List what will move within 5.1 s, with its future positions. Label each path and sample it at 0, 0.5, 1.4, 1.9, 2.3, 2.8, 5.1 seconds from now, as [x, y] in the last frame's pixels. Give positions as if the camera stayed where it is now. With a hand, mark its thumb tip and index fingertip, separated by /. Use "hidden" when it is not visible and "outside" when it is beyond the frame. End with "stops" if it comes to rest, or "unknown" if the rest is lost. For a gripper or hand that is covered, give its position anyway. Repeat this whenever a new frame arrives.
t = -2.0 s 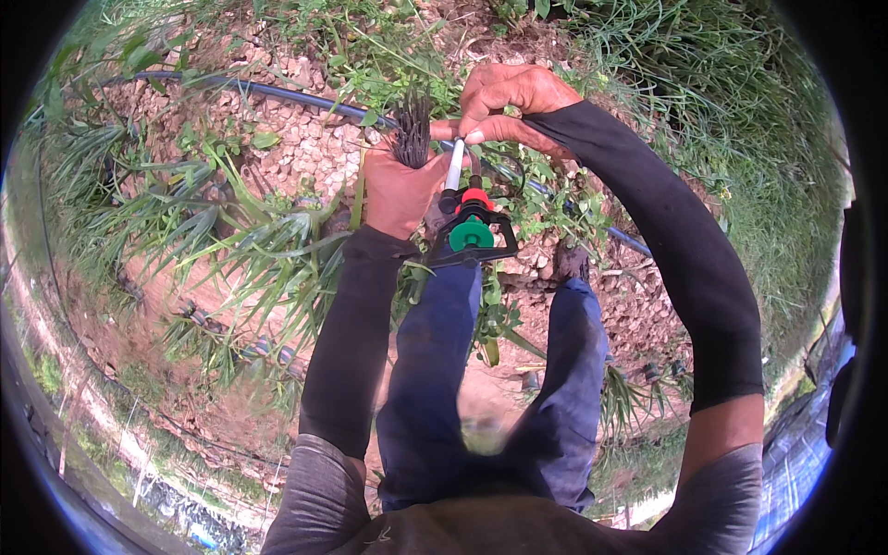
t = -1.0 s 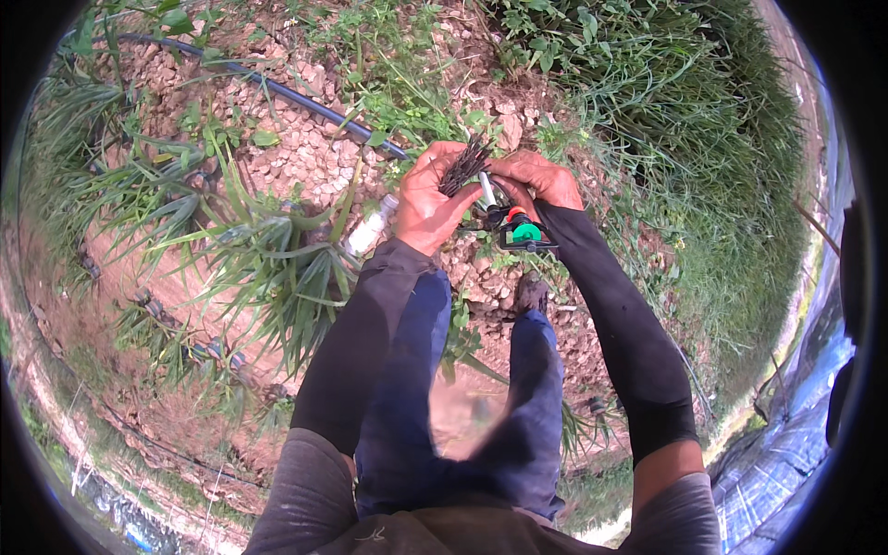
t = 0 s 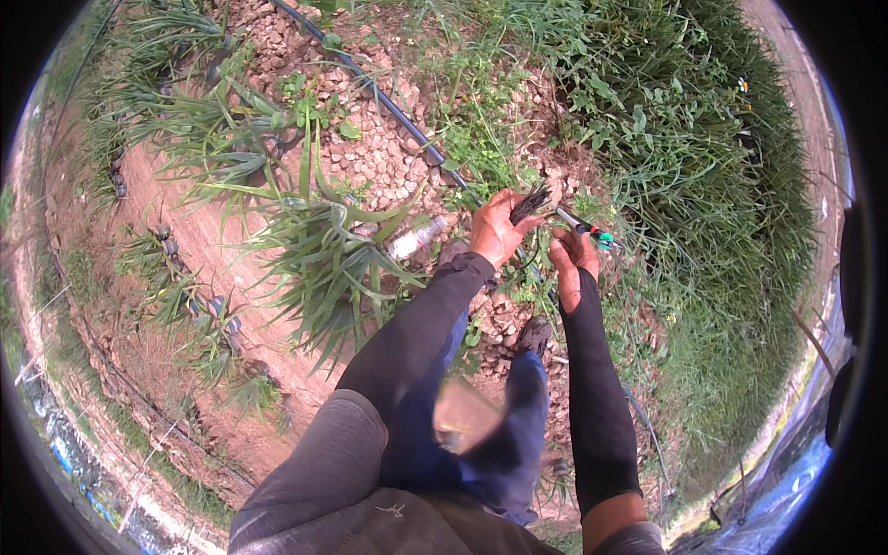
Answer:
bundle of dark wire ties: [529, 205] [350, 344] [348, 455] [349, 480] [381, 499] [303, 472] hidden
green and orange sprinkler on a white stake: [594, 233] [574, 193] [574, 193] [574, 193] [574, 193] [574, 193] hidden
left hand: [534, 219]/[528, 202] [365, 352]/[360, 344] [397, 501]/[407, 502] [350, 478]/[356, 480] [377, 493]/[384, 494] [293, 456]/[299, 458] [122, 232]/[126, 238]
right hand: [556, 243]/[569, 221] [605, 433]/[597, 417] [466, 446]/[465, 435] [373, 451]/[378, 443] [351, 457]/[357, 448] [314, 413]/[319, 405] unknown

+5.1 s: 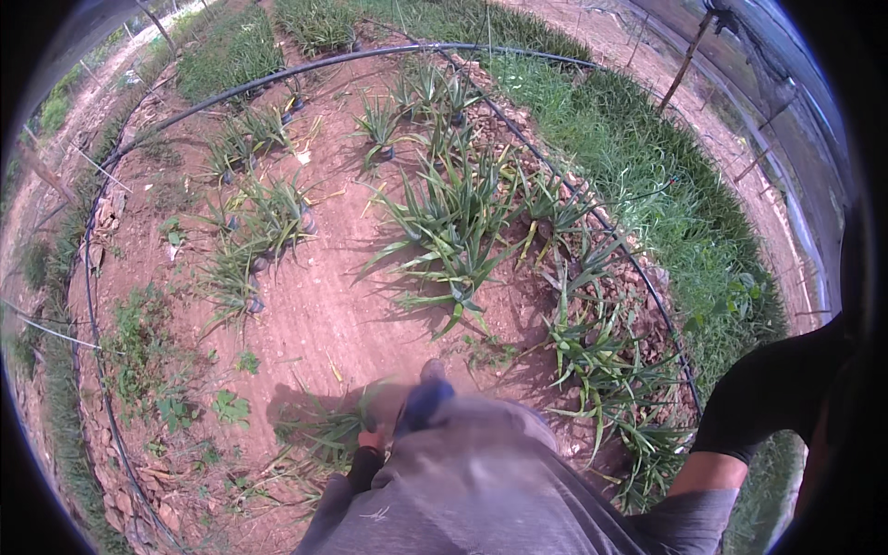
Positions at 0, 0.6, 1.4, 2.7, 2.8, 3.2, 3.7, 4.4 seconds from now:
bundle of dark wire ties: hidden hidden [386, 347] [427, 310] [449, 296] [496, 321] [539, 312] [608, 304]
left hand: [391, 423]/[386, 432] [382, 323]/[375, 327] [409, 352]/[400, 359] [438, 319]/[436, 326] [458, 311]/[456, 317] [500, 341]/[489, 347] [542, 330]/[531, 335] [610, 323]/[601, 328]
right hand: [757, 408]/[810, 291] [777, 143]/[760, 68] [800, 226]/[790, 158] [526, 370]/[525, 371] [517, 350]/[517, 350] [506, 327]/[504, 329] [543, 324]/[542, 321] [615, 313]/[613, 315]

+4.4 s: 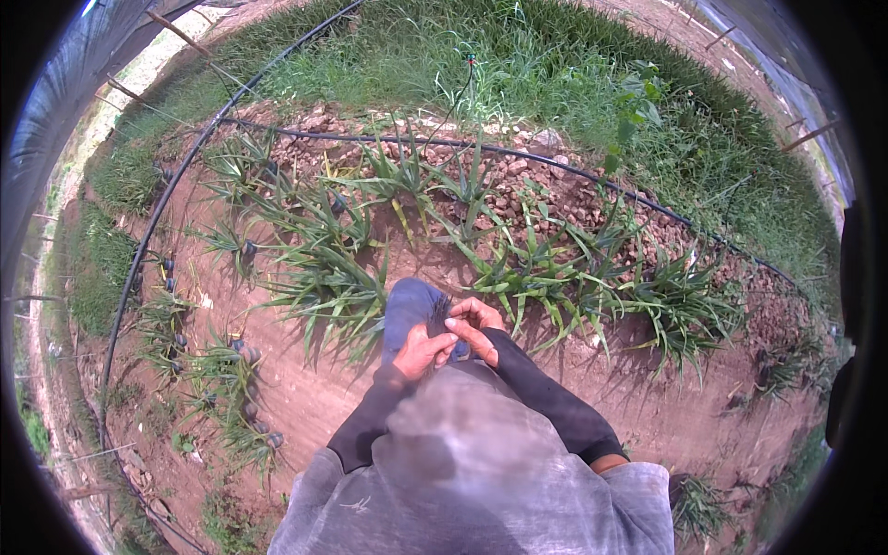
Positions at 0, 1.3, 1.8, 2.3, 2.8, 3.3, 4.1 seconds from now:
bundle of dark wire ties: [438, 316] [381, 159] [363, 154] [429, 94] [452, 83] [467, 79] [463, 95]
left hand: [454, 334]/[449, 345] [387, 157]/[393, 155] [375, 159]/[377, 161] [439, 96]/[438, 99] [458, 85]/[457, 89] [466, 83]/[463, 86] [471, 98]/[471, 100]
right hand: [450, 323]/[453, 321] [362, 121]/[368, 122] [448, 92]/[452, 93] [504, 99]/[505, 99] [488, 86]/[487, 84] [479, 83]/[475, 81] [477, 98]/[481, 102]

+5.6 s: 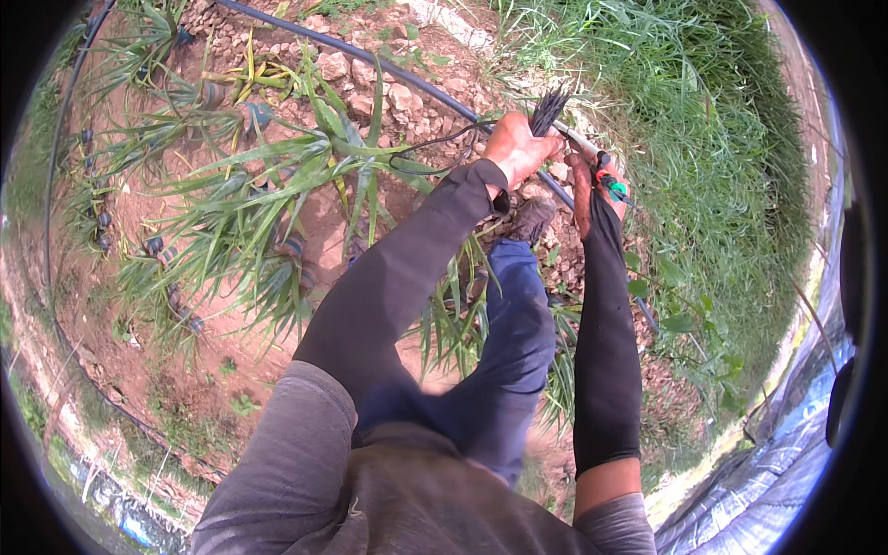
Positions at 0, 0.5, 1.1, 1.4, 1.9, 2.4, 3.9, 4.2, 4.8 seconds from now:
bundle of dark wire ties: [547, 112] [556, 98] [549, 100] [538, 112] [527, 153] [527, 167] [551, 91] [538, 100] [555, 125]
left hand: [561, 144]/[554, 153] [556, 129]/[545, 133] [565, 135]/[558, 144] [563, 137]/[564, 143] [552, 132]/[559, 143] [543, 131]/[541, 138] [573, 117]/[562, 120] [559, 125]/[557, 119] [559, 142]/[564, 121]
right hand: [574, 160]/[580, 151] [576, 166]/[577, 152] [554, 140]/[542, 135] [557, 138]/[551, 135] [552, 137]/[551, 142] [561, 151]/[568, 144] [584, 135]/[586, 120] [581, 145]/[578, 135] [578, 130]/[580, 124]

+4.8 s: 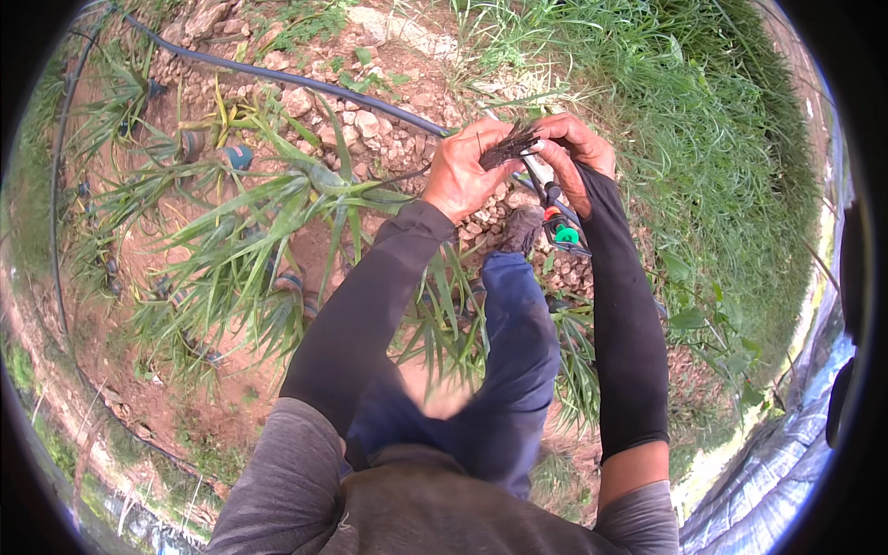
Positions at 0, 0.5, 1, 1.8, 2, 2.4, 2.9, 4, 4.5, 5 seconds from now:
bundle of dark wire ties: [508, 146] [498, 144] [490, 144] [477, 143] [474, 140] [479, 142] [479, 149] [478, 151] [482, 148] [485, 143]
green and orange sprinkler on a white stake: [554, 216] [544, 214] [528, 213] [503, 232] [499, 230] [502, 238] [504, 246] [505, 257] [510, 252] [508, 241]
left hand: [515, 165]/[517, 140] [516, 160]/[510, 136] [511, 152]/[509, 132] [500, 156]/[505, 134] [498, 154]/[505, 132] [499, 158]/[506, 136] [494, 165]/[501, 144] [500, 169]/[507, 144] [499, 166]/[502, 137] [504, 162]/[499, 138]
right hand: [535, 147]/[537, 139] [533, 131]/[533, 121] [538, 160]/[537, 139] [542, 150]/[529, 132] [542, 151]/[530, 132] [530, 151]/[533, 141] [541, 145]/[540, 142] [525, 164]/[529, 155] [520, 149]/[524, 168] [529, 148]/[524, 165]

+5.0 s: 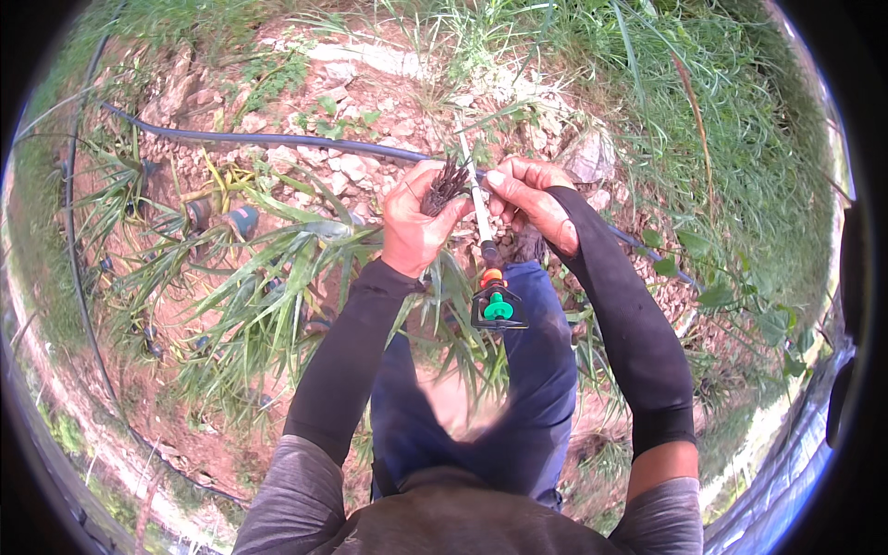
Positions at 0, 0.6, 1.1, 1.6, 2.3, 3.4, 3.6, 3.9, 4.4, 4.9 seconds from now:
bundle of dark wire ties: [445, 187] [444, 187] [443, 188] [453, 191] [475, 188] [500, 170] [446, 167] [305, 362] [331, 437] [400, 491]
green and orange sprinkler on a white stake: [493, 280] [492, 285] [489, 287] [497, 286] [497, 267] [491, 273] [480, 296] [486, 307] [486, 307] hidden
left hand: [470, 203]/[458, 178] [468, 205]/[458, 184] [465, 207]/[457, 182] [471, 207]/[464, 185] [469, 195]/[470, 177] [494, 182]/[483, 172] [452, 192]/[441, 173] [318, 363]/[328, 369] [331, 439]/[339, 432] [392, 488]/[396, 483]
right hand: [491, 182]/[492, 199] [493, 193]/[479, 181] [491, 199]/[480, 184] [486, 192]/[483, 189] [502, 200]/[498, 186] [520, 171]/[545, 140] [497, 186]/[538, 132] [545, 290]/[552, 267] [535, 366]/[535, 355] [294, 435]/[296, 419]

